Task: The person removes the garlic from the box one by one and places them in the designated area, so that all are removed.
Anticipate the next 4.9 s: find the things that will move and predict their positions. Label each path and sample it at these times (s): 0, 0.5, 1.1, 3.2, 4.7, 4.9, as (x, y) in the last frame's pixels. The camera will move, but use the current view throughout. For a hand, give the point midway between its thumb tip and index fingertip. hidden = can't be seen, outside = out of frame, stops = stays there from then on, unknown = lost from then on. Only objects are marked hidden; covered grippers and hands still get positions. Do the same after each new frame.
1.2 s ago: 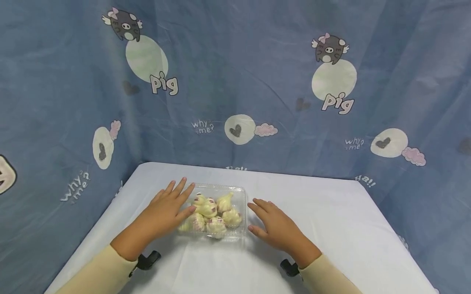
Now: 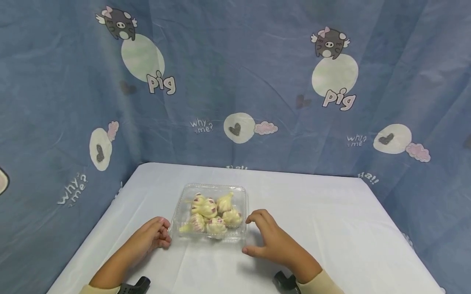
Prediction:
left hand: (159, 221) (163, 232) (163, 233) unknown
right hand: (234, 234) (235, 237) (235, 236) (236, 236) (237, 209) (238, 199)

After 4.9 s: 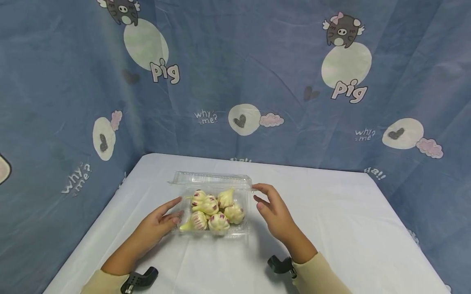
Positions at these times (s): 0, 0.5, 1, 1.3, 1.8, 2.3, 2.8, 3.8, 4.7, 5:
clear plastic box with hinged lid: (212, 205) (214, 199) (215, 193) (215, 194) (216, 198) stops
right hand: (243, 193) (244, 180) (242, 176) (239, 180) (237, 184) (237, 184) (234, 184) (221, 204) (218, 213) (218, 215)

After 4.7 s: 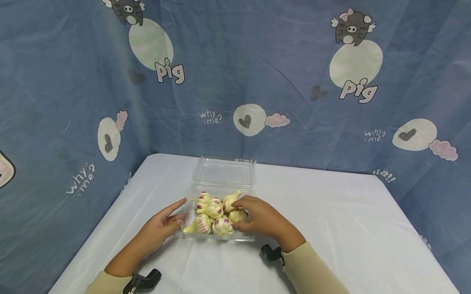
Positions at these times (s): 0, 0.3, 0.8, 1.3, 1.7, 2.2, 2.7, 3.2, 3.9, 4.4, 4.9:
garlic bulb: (238, 217) (239, 218) (239, 218) (238, 216) (239, 215) (240, 213) (242, 209) (246, 202) (255, 192) (260, 189) (266, 190)
right hand: (223, 214) (222, 216) (224, 216) (225, 215) (226, 212) (227, 208) (229, 203) (235, 195) (246, 185) (251, 184) (258, 184)

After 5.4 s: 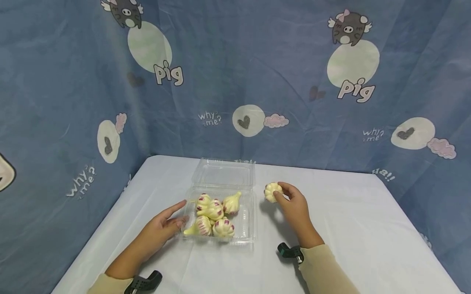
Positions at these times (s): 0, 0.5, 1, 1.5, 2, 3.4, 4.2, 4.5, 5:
garlic bulb: (273, 192) (281, 193) (288, 197) (295, 198) (302, 199) (308, 202) stops
right hand: (265, 187) (272, 188) (281, 191) (288, 192) (295, 193) (302, 197) (302, 197) (303, 196) (305, 193)

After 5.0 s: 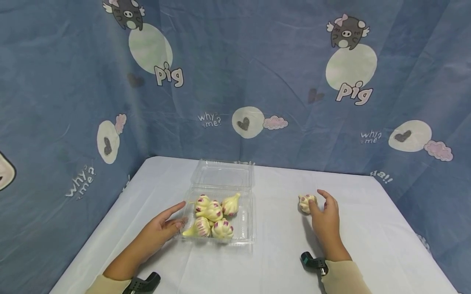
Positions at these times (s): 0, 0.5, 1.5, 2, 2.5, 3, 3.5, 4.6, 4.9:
right hand: (304, 194) (297, 194) (276, 198) (267, 201) (260, 204) (252, 206) (243, 204) (227, 199) (224, 199)

